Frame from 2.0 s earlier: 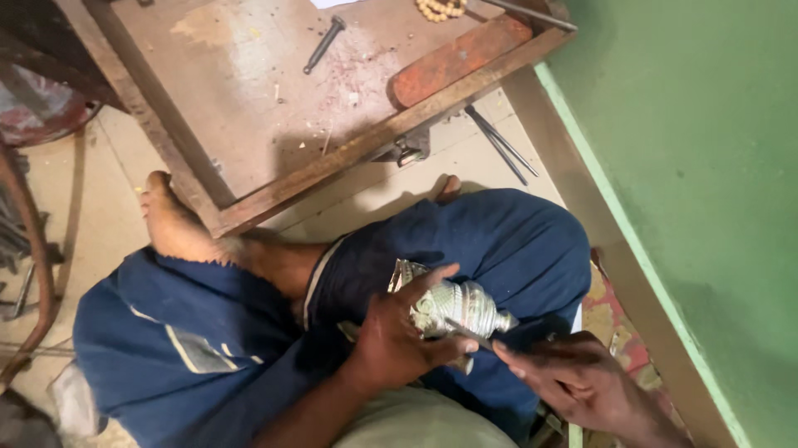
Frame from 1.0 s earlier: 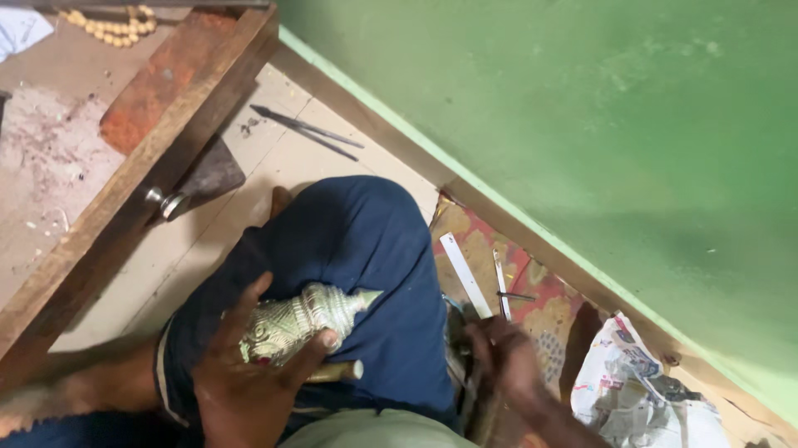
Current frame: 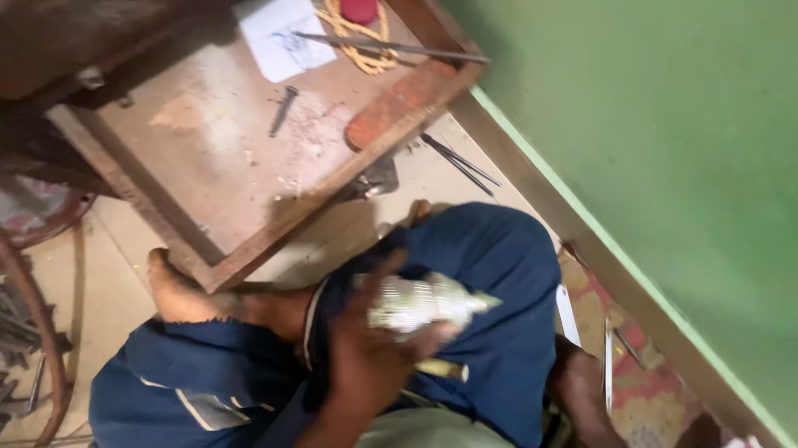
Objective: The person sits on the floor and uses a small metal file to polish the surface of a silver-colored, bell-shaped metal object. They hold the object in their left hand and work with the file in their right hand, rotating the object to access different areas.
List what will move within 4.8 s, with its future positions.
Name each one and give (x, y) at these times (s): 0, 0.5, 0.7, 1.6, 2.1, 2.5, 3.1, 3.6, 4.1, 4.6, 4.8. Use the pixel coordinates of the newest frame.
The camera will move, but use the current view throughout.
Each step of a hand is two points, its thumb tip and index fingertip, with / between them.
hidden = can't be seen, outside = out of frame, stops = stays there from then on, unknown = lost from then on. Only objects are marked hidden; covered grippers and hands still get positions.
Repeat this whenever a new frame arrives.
silver bell-shaped ornament: (424, 305) (442, 303) stops
small flat metal file: hidden (509, 312) (499, 312) (498, 310) (489, 322) (500, 312) (503, 314) (514, 316) (499, 328) (502, 313) (496, 314)
left hand: (448, 330)/(404, 262) (478, 332)/(447, 260) (485, 331)/(451, 255) (489, 335)/(459, 255) (491, 336)/(463, 254) (489, 334)/(460, 253) (480, 334)/(452, 265) (474, 332)/(447, 265) (470, 329)/(447, 266) (474, 331)/(449, 264) (477, 332)/(452, 264)
right hand: (565, 355)/(552, 335) (528, 321)/(537, 291) (510, 315)/(517, 282) (525, 318)/(513, 287) (523, 330)/(497, 305) (515, 320)/(515, 293) (516, 325)/(525, 294) (525, 325)/(539, 301) (508, 338)/(524, 317) (510, 321)/(522, 293) (500, 322)/(513, 294)

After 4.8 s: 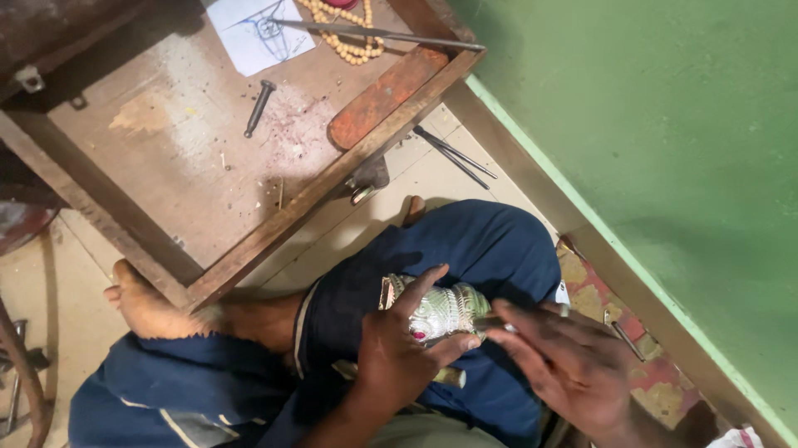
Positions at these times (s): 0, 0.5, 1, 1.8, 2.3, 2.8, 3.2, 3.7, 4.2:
silver bell-shaped ornament: (439, 310) (436, 308) (435, 307) (440, 308) (460, 296) (452, 293) (456, 292) (460, 286) (468, 283)
small flat metal file: (494, 325) (481, 326) (494, 319) (516, 309) (523, 326) (547, 309) (535, 305) (501, 315) hidden
left hand: (473, 341)/(445, 269) (477, 343)/(451, 260) (477, 340)/(448, 257) (475, 344)/(448, 264) (473, 326)/(468, 211) (500, 336)/(414, 246) (498, 326)/(428, 245) (495, 324)/(440, 239) (499, 328)/(449, 238)
right hand: (498, 332)/(511, 304) (505, 335)/(490, 316) (516, 339)/(481, 313) (535, 306)/(540, 281) (534, 318)/(518, 296) (564, 307)/(553, 282) (548, 309)/(549, 276) (521, 322)/(513, 296) (531, 326)/(512, 305)

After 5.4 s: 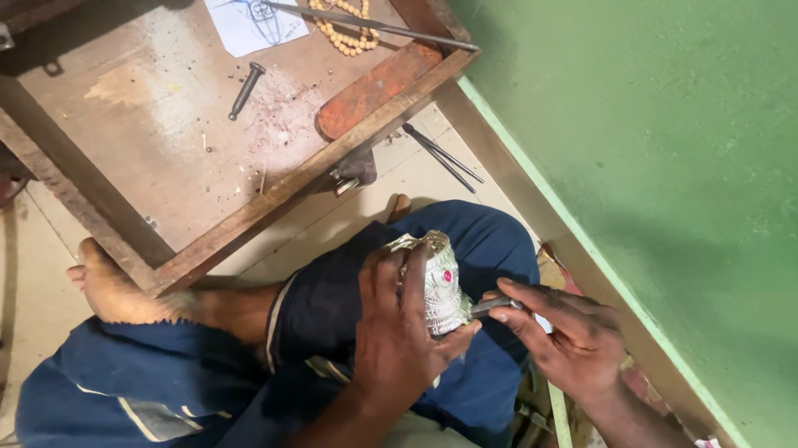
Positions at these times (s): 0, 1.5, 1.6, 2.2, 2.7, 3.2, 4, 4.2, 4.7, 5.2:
silver bell-shaped ornament: (440, 289) (428, 295) (428, 294) (428, 294) (429, 298) (405, 333) (398, 359) (404, 361) (410, 359) (408, 355)
small flat metal file: (494, 305) (474, 319) (473, 318) (475, 319) (512, 310) (482, 381) (494, 355) (499, 353) (470, 359) (454, 361)
left hand: (475, 327)/(423, 242) (458, 338)/(408, 253) (456, 338)/(408, 253) (459, 338)/(408, 252) (456, 340)/(399, 250) (426, 371)/(361, 266) (401, 376)/(368, 309) (413, 365)/(386, 315) (429, 382)/(394, 343) (435, 381)/(404, 350)
right hand: (505, 310)/(511, 278) (478, 328)/(489, 295) (475, 327)/(486, 290) (482, 328)/(491, 293) (528, 310)/(534, 283) (494, 371)/(480, 349) (507, 342)/(498, 320) (513, 342)/(510, 319) (482, 366)/(493, 331) (464, 376)/(476, 332)

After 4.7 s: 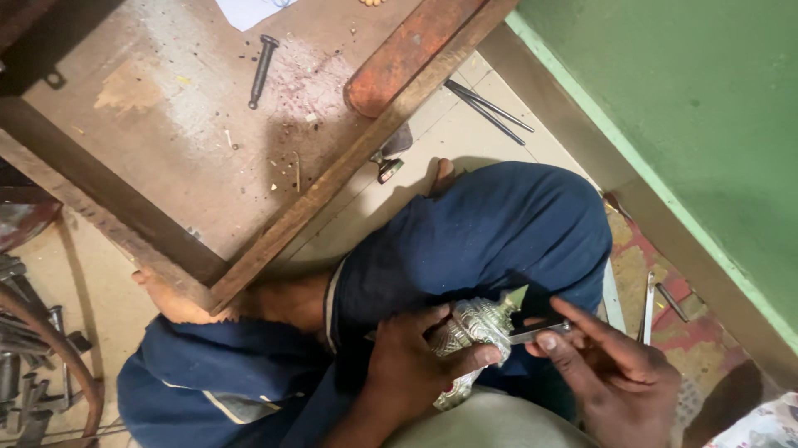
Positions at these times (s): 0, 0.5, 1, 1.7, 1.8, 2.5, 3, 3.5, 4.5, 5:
silver bell-shaped ornament: (474, 336) (474, 335) (481, 331) (486, 328) (487, 328) (487, 331) (485, 331) (484, 331) (468, 325) (449, 340)
small flat metal file: (539, 332) (524, 339) (528, 341) (524, 343) (524, 343) (520, 345) (534, 340) (518, 350) (545, 305) (514, 312)
left hand: (499, 361)/(454, 318) (506, 362)/(468, 328) (509, 363)/(482, 326) (511, 363)/(480, 322) (511, 362)/(479, 318) (514, 367)/(480, 323) (510, 365)/(483, 317) (510, 365)/(480, 315) (476, 325)/(439, 269) (455, 333)/(433, 287)
right hand: (553, 339)/(563, 301) (536, 353)/(547, 308) (540, 353)/(546, 313) (581, 401)/(527, 345) (567, 389)/(529, 345) (555, 361)/(541, 333) (553, 350)/(558, 315) (546, 365)/(532, 328) (562, 308)/(572, 277) (531, 317)/(538, 287)

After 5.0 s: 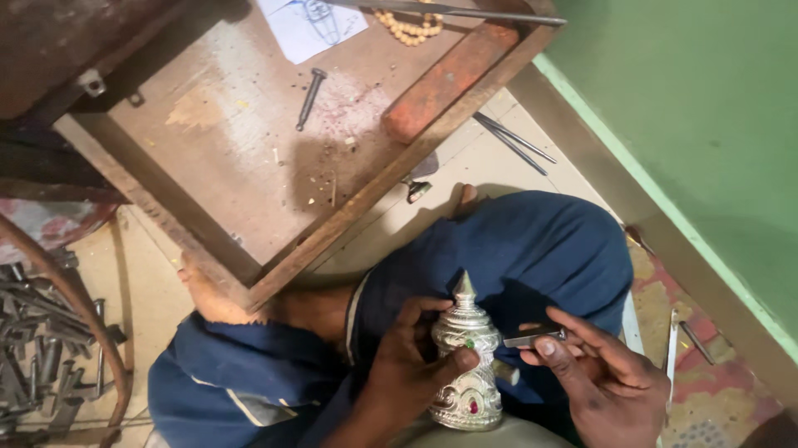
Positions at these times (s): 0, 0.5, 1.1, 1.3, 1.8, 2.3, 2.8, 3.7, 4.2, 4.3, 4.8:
small flat metal file: (532, 339) (516, 332) (492, 321) (488, 323) (485, 317) (497, 322) (538, 308) (516, 328) (500, 328) (502, 323) (484, 318)
left hand: (473, 354)/(453, 308) (484, 354)/(454, 312) (490, 349)/(458, 310) (492, 349)/(462, 311) (493, 347)/(464, 316) (492, 351)/(460, 312) (478, 355)/(457, 308) (470, 347)/(445, 299) (474, 347)/(448, 304) (476, 348)/(448, 304) (481, 347)/(450, 302)
right hand: (549, 345)/(557, 315) (531, 337)/(541, 302) (504, 338)/(504, 294) (504, 338)/(496, 294) (506, 333)/(490, 293) (515, 335)/(511, 291) (549, 315)/(552, 283) (531, 338)/(543, 304) (512, 338)/(525, 303) (510, 334)/(523, 301) (494, 329)/(490, 286)

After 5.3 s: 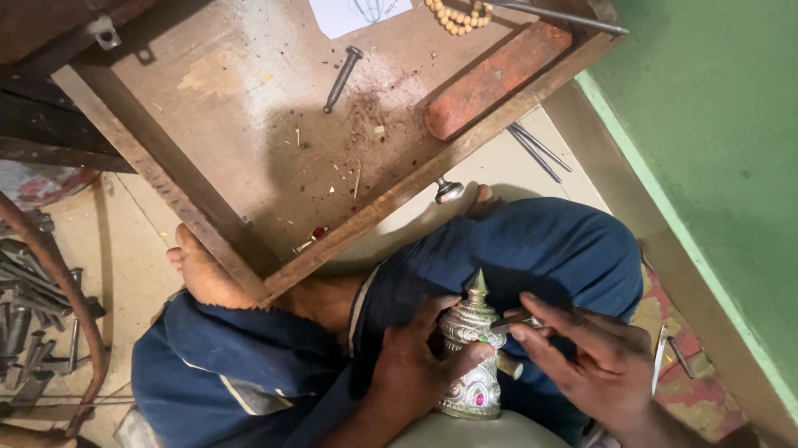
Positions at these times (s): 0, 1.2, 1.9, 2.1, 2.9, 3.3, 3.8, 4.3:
silver bell-shaped ornament: (471, 348) (471, 351) (462, 345) (462, 340) (500, 338) (505, 327) (504, 338) (506, 340)
small flat metal file: (514, 322) (535, 296) (536, 331) (517, 328) (575, 312) (576, 287) (570, 310) (567, 310)
left hand: (488, 354)/(457, 305) (485, 350)/(457, 300) (469, 351)/(435, 289) (470, 349)/(442, 289) (482, 294)/(483, 269) (467, 280)/(473, 258) (483, 325)/(483, 281) (493, 324)/(492, 297)
right hand: (519, 333)/(531, 293) (545, 299)/(553, 259) (553, 335)/(548, 307) (534, 335)/(542, 302) (596, 314)/(583, 281) (598, 302)/(591, 271) (592, 314)/(578, 284) (585, 312)/(590, 281)

